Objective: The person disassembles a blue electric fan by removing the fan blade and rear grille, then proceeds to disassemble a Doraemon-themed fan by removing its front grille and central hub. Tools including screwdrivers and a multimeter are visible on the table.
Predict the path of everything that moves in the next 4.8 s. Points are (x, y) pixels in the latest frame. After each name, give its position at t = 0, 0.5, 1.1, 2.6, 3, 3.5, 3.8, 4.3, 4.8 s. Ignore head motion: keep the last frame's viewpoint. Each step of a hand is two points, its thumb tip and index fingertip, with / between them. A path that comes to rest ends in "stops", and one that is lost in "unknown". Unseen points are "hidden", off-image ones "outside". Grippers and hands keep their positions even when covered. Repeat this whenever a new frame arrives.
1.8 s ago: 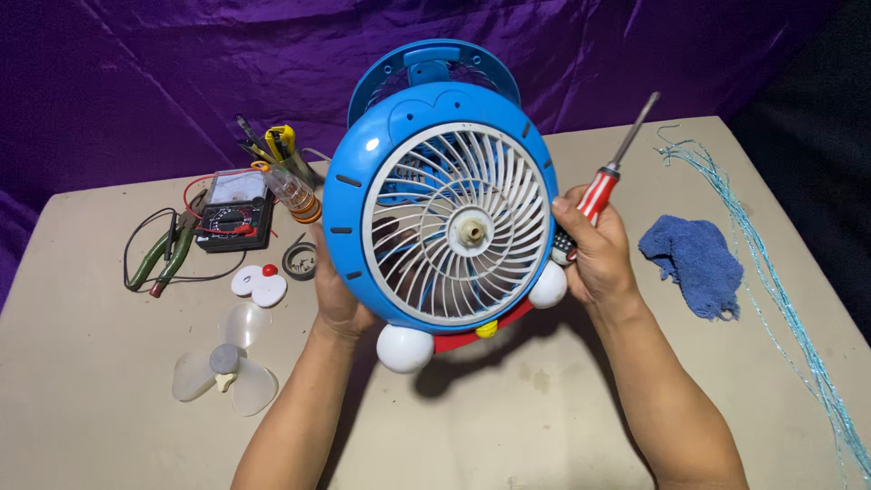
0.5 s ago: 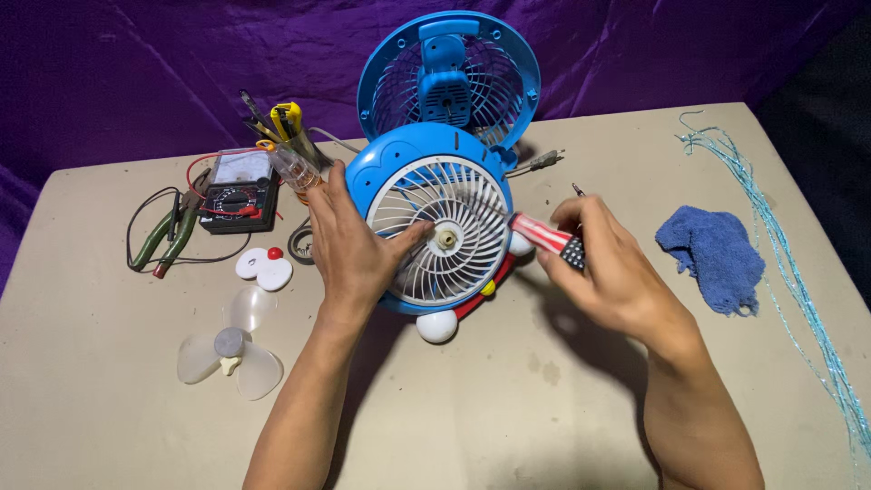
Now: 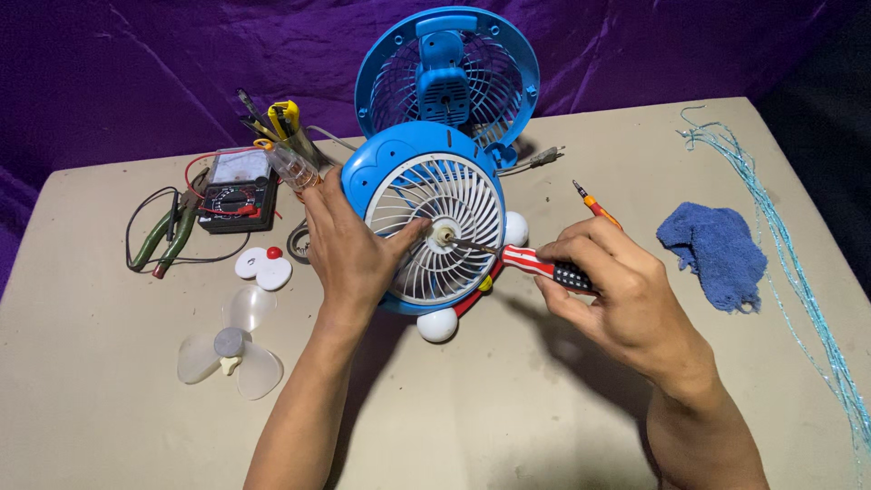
blue Doraemon fan front grille: (433, 229) (432, 228) (429, 225) (416, 229) stops
stars-and-stripes screwdriver: (524, 260) (515, 258) (522, 244) (469, 204) (479, 211) (467, 208) (453, 225) (465, 199) (447, 197)
small cream plastic hub: (445, 235) (446, 236) (447, 231) (432, 229) (430, 231) stops
left hand: (424, 223)/(341, 166) (427, 222)/(344, 166) (395, 209)/(352, 160) (372, 209)/(341, 170) (370, 209)/(338, 172) stops
right hand: (539, 281)/(544, 255) (529, 275)/(536, 253) (541, 238)/(562, 235) (516, 193)/(503, 172) (550, 174)/(521, 204) (494, 209)/(503, 175) (483, 230)/(458, 221) (510, 175)/(494, 165) (491, 177)/(457, 174)

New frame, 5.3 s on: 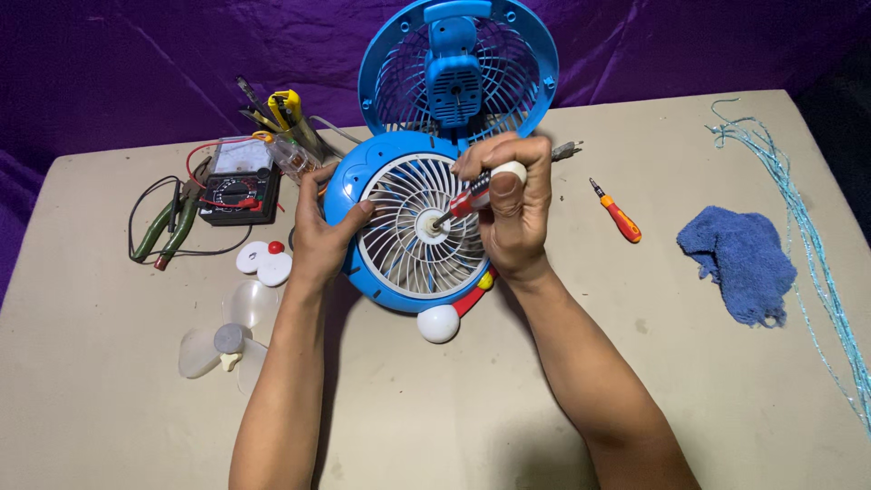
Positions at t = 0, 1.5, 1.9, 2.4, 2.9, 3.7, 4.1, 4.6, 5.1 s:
stars-and-stripes screwdriver: hidden (498, 215) (468, 211) (481, 235) (428, 254) (322, 314) hidden hidden (305, 341)
right hand: (506, 181)/(489, 167) (514, 160)/(478, 171) (491, 179)/(504, 142) (557, 153)/(517, 159) (499, 196)/(486, 165) (500, 206)/(516, 178) (493, 229)/(492, 195) (499, 228)/(496, 197) (517, 221)/(502, 195)

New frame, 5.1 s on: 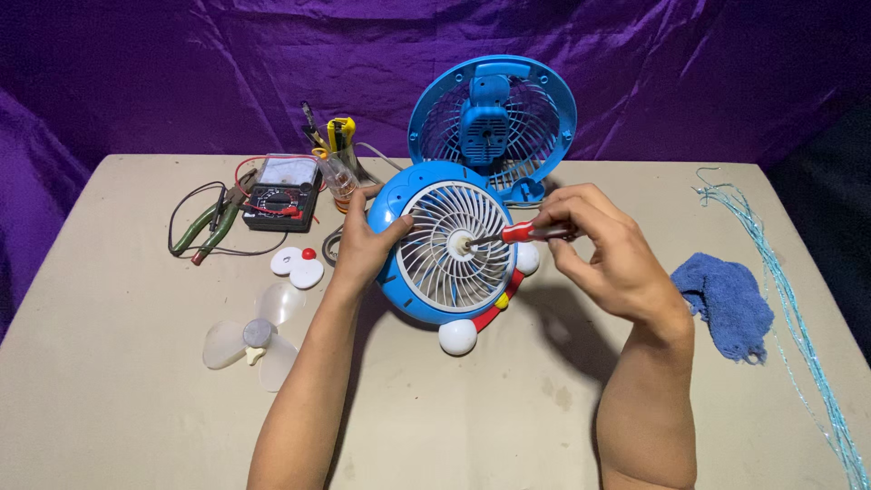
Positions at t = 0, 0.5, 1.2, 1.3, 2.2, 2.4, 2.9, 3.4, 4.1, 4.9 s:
stars-and-stripes screwdriver: (523, 233) (602, 216) (570, 275) stops
small cream plastic hub: (463, 245) (463, 245) (460, 242) (461, 244) (462, 246) (461, 246) (464, 236) (481, 216) (484, 215) (468, 220)
left hand: (411, 220)/(387, 191) (407, 221)/(385, 192) (401, 218)/(384, 192) (403, 220)/(386, 195) (409, 225)/(392, 205) (408, 226)/(390, 205) (409, 224)/(383, 206) stops
right hand: (553, 240)/(543, 218) (628, 178)/(626, 169) (547, 248)/(562, 232) (546, 237)/(561, 219) (464, 251)/(466, 243) (463, 249)/(465, 241) (468, 241)/(468, 230) (490, 214)/(470, 208) (490, 210)/(472, 216) (474, 214)/(458, 218)

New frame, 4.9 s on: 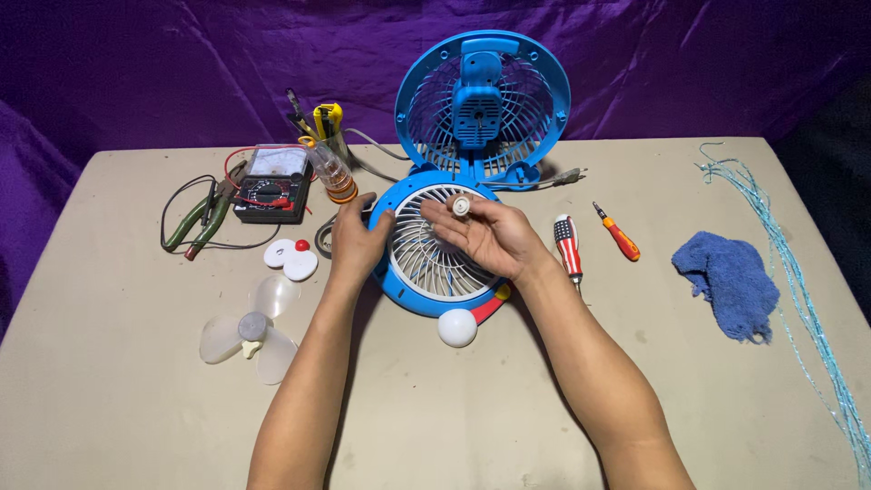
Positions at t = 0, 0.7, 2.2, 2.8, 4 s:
small cream plastic hub: (460, 206) (356, 208) (437, 213) (438, 244) (291, 298)
left hand: (389, 210)/(370, 194) (277, 229)/(277, 218) (362, 246)/(362, 233) (368, 245)/(360, 225) (240, 311)/(230, 292)
right hand: (467, 199)/(450, 203) (366, 194)/(352, 213) (446, 201)/(437, 199) (446, 246)/(440, 236) (298, 299)/(299, 289)

